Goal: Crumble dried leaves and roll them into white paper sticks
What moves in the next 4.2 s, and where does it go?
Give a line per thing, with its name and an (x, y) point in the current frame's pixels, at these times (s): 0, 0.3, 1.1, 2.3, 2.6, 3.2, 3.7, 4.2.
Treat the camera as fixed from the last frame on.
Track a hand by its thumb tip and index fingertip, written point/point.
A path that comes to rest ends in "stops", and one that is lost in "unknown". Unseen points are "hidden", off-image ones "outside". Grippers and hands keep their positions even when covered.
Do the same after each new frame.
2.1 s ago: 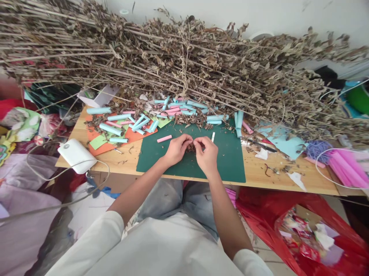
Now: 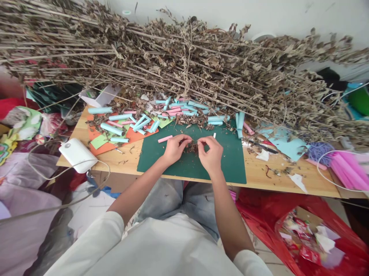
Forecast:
small dried leaf sprig: (194, 142) (193, 142) (195, 142) (194, 143) (187, 125) hidden hidden hidden
left hand: (190, 140)/(191, 142) (192, 141)/(192, 142) (191, 141)/(193, 142) (193, 144)/(193, 142) (188, 128)/(190, 124) (193, 113)/(196, 114) (188, 113)/(193, 112) (190, 116)/(193, 114)
right hand: (200, 142)/(197, 143) (197, 142)/(193, 142) (199, 142)/(196, 141) (199, 145)/(195, 143) (197, 146)/(194, 144) (211, 147)/(204, 145) (209, 147)/(203, 146) (194, 126)/(198, 117)

